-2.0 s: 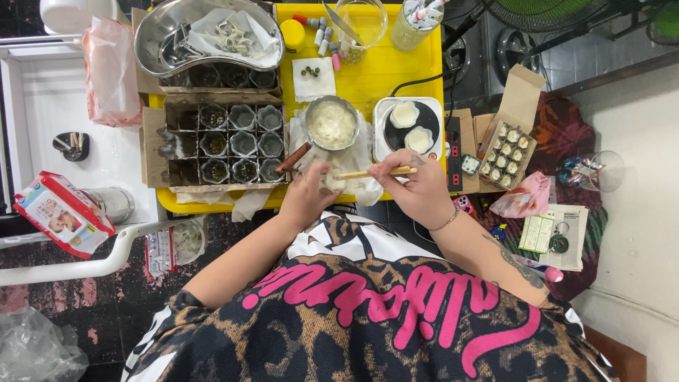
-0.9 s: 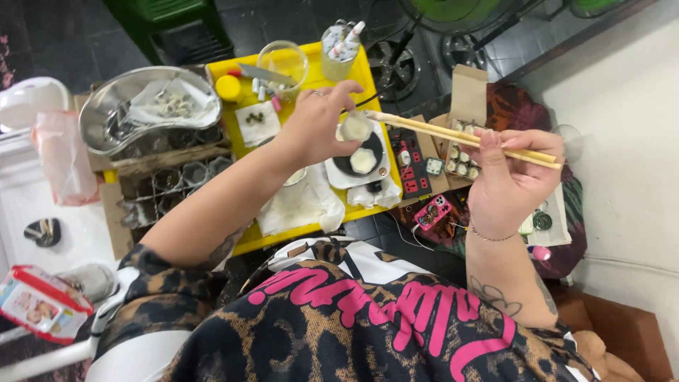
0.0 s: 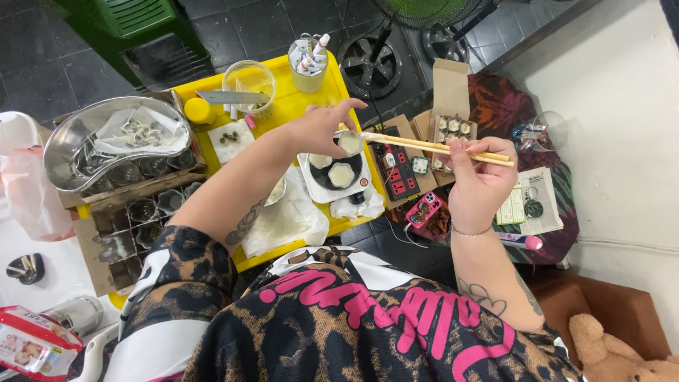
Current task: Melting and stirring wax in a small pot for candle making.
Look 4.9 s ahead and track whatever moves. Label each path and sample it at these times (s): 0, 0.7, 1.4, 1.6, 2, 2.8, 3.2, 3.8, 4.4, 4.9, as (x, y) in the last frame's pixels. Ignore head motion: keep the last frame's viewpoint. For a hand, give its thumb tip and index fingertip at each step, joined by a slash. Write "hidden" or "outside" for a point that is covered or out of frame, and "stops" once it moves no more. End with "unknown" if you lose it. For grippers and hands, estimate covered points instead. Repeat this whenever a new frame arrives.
pair of wooden chopsticks: (437, 147) (435, 151) (283, 182) (269, 185) (258, 173) (248, 170) (246, 170) (247, 169) (245, 173) (242, 175)
small faceted glass of white wax: (349, 142) (350, 142) (360, 126) stops
stained white paper towel: (289, 221) (289, 221) (289, 221) (289, 221) (289, 221) (289, 221) (289, 221) (289, 221) (289, 221) (288, 201)
left hand: (342, 156)/(363, 107) (341, 148)/(363, 102) (247, 177)/(245, 170) (260, 195)/(256, 173) (255, 179)/(258, 170) (255, 177)/(252, 168) (254, 176)/(251, 168) (256, 175)/(253, 168) (255, 177)/(253, 168) (251, 178)/(251, 170)
right hand: (456, 142)/(474, 146) (453, 145)/(472, 150) (280, 188)/(282, 180) (266, 188)/(263, 182) (280, 202)/(287, 180) (366, 181)/(376, 179) (362, 181)/(375, 176) (365, 180)/(375, 178) (344, 198)/(363, 193) (340, 209)/(341, 209)

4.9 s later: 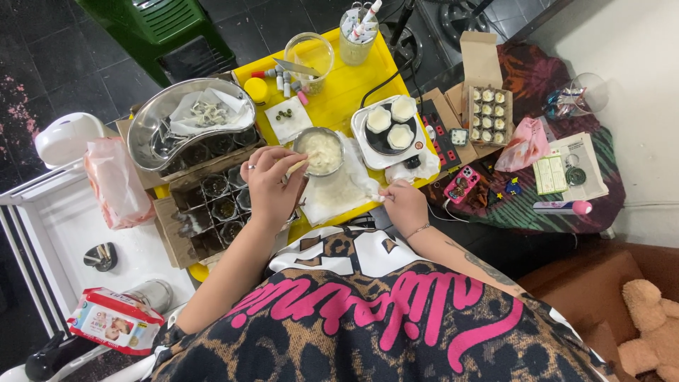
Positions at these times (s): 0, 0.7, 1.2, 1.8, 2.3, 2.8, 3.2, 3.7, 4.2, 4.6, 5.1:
pair of wooden chopsticks: (297, 166) (298, 165) (317, 165) (329, 154) (300, 184) (323, 168) (293, 156) (297, 133) (311, 153) (289, 141) (316, 134)
small steel wax pot with wooden handle: (319, 152) (319, 152) (319, 152) (309, 158) (299, 158) (303, 158) stops
stained white paper towel: (337, 190) (339, 192) (312, 201) stops
left hand: (305, 168)/(305, 160) (307, 167)/(306, 159) (318, 173)/(317, 162) (293, 202)/(271, 189) (291, 199)/(285, 205) stops
right hand: (383, 197)/(385, 196) (379, 214)/(375, 198) (333, 201)/(337, 164) (323, 138)/(334, 158) (276, 175)/(286, 177) (311, 170)/(331, 172) (273, 159)/(291, 158) (281, 138)/(304, 139) (296, 133)/(314, 153) (270, 154)/(295, 144) (303, 114)/(320, 133)

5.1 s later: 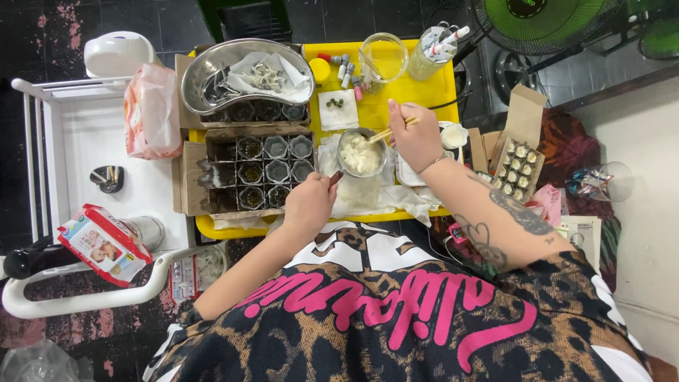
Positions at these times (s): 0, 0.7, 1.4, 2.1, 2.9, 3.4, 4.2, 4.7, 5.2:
pair of wooden chopsticks: (387, 132) (385, 135) (389, 149) (390, 151) (389, 141) (376, 145) (384, 155) (382, 152) (378, 159)
right hand: (384, 109)/(390, 132) (376, 121)/(391, 137) (395, 118)/(395, 148) (394, 123)/(389, 149) (374, 137)/(386, 145) (360, 138)/(380, 153) (372, 133)/(377, 155) (370, 135)/(380, 151) (358, 153)/(371, 161)

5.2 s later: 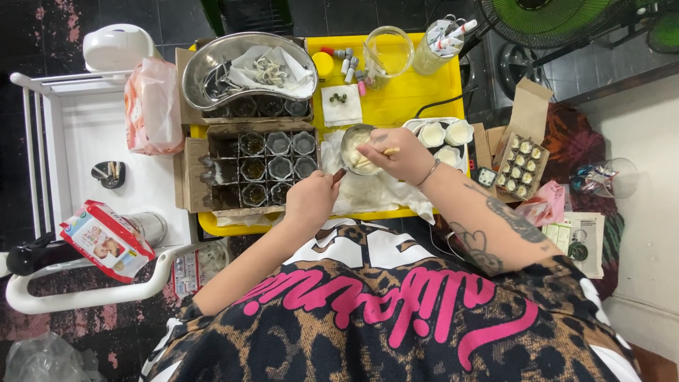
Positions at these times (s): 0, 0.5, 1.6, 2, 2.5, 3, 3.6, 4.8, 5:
pair of wooden chopsticks: (380, 156) (385, 146) (390, 146) (391, 160) (389, 142) (397, 141) (378, 146) (382, 133) (381, 143)
right hand: (359, 150)/(373, 158) (367, 145)/(388, 152) (385, 116)/(389, 145) (372, 158)/(387, 160) (375, 116)/(391, 140) (410, 108)/(404, 133) (370, 126)/(375, 147) (392, 102)/(383, 127) (383, 111)/(382, 140)

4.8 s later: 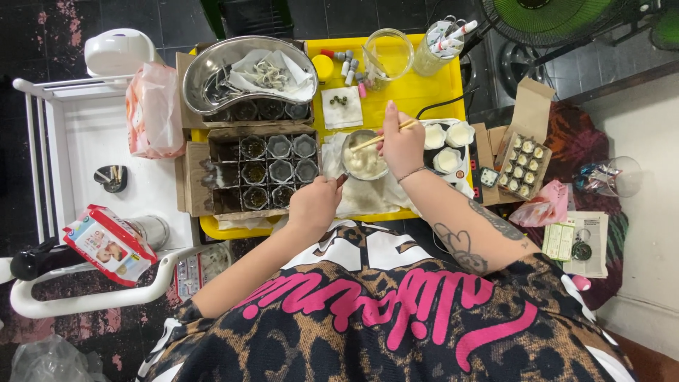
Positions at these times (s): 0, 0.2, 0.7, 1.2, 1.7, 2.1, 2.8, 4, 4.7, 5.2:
pair of wooden chopsticks: (383, 136) (382, 146) (390, 138) (378, 162) (386, 143) (391, 144) (378, 165) (395, 163) (406, 143) (408, 132)
right hand: (393, 104)/(384, 129) (383, 114)/(383, 142) (385, 114)/(385, 140) (366, 145)/(378, 159) (365, 137)/(378, 146) (394, 111)/(389, 138) (363, 154)/(375, 165) (380, 158)/(390, 165) (407, 126)/(403, 146) (403, 118)/(404, 139)

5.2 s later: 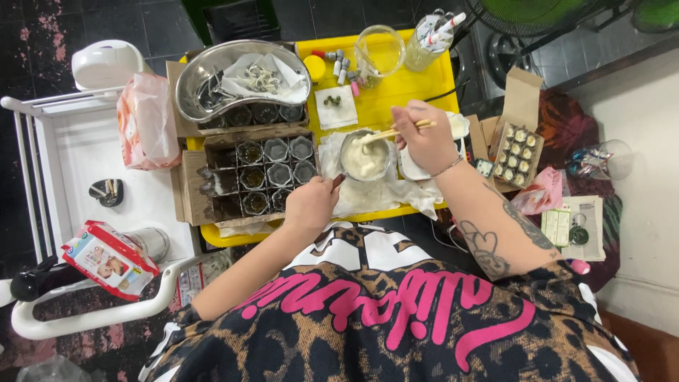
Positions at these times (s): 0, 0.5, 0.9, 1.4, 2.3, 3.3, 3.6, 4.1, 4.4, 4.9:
pair of wooden chopsticks: (397, 131) (404, 168) (391, 146) (394, 140) (382, 166) (394, 147) (394, 155) (406, 156) (393, 156) (381, 126)
right hand: (391, 117)/(394, 137) (418, 141)/(405, 162) (389, 131)/(390, 150) (391, 109)/(395, 139) (366, 162)/(379, 167) (398, 128)/(392, 150) (388, 138)/(392, 160) (406, 133)/(400, 153) (391, 134)/(391, 154) (365, 124)/(385, 134)

